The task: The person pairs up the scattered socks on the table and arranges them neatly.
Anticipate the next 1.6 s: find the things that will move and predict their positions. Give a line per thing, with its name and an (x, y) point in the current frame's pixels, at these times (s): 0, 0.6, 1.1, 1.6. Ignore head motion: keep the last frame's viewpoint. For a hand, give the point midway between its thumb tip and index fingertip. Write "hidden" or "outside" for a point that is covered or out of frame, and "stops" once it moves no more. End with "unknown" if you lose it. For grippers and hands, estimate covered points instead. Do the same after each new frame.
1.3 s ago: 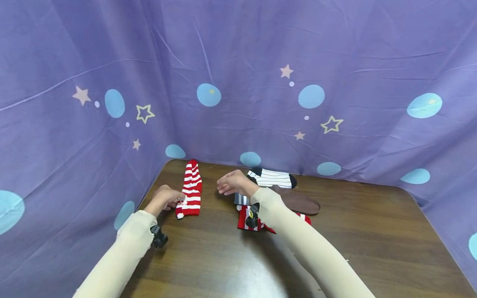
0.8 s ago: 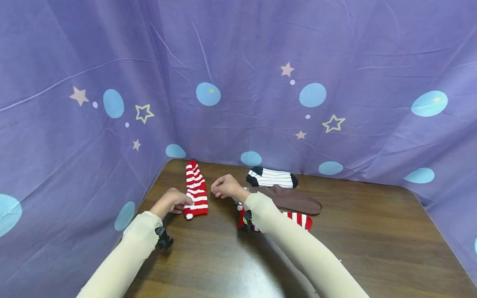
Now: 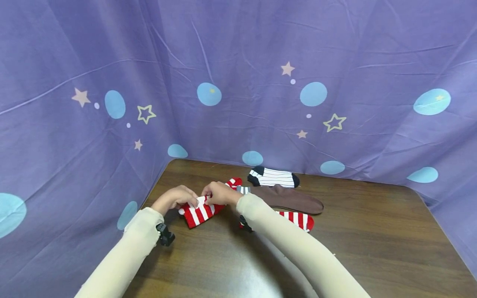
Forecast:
red and white striped sock: (211, 209) (211, 199) (212, 187) (215, 175)
left hand: (192, 206) (192, 194) (191, 181) (190, 169)
right hand: (200, 202) (210, 193) (213, 182) (221, 173)

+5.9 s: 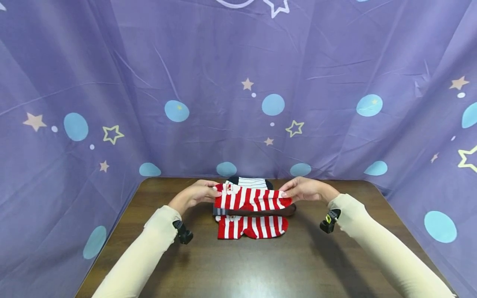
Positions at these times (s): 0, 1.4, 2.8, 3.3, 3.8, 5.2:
red and white striped sock: (253, 199) (252, 207) (253, 221) stops
left hand: (217, 191) (217, 200) (217, 213) (218, 218) (218, 221) (216, 222)
right hand: (274, 196) (275, 201) (277, 218) (277, 221) stops

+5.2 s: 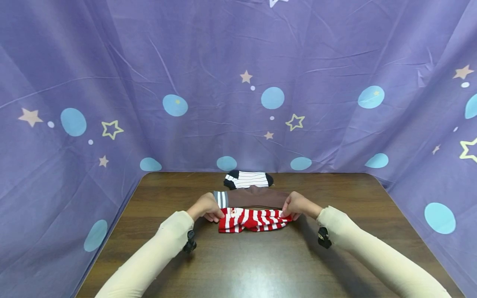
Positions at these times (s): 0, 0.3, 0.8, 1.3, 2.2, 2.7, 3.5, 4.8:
left hand: (216, 216) (216, 215) (216, 216) (216, 216) (217, 216) (217, 221) (213, 216) (232, 173)
right hand: (277, 215) (277, 216) (277, 216) (278, 215) (278, 216) (277, 215) (278, 213) (260, 174)

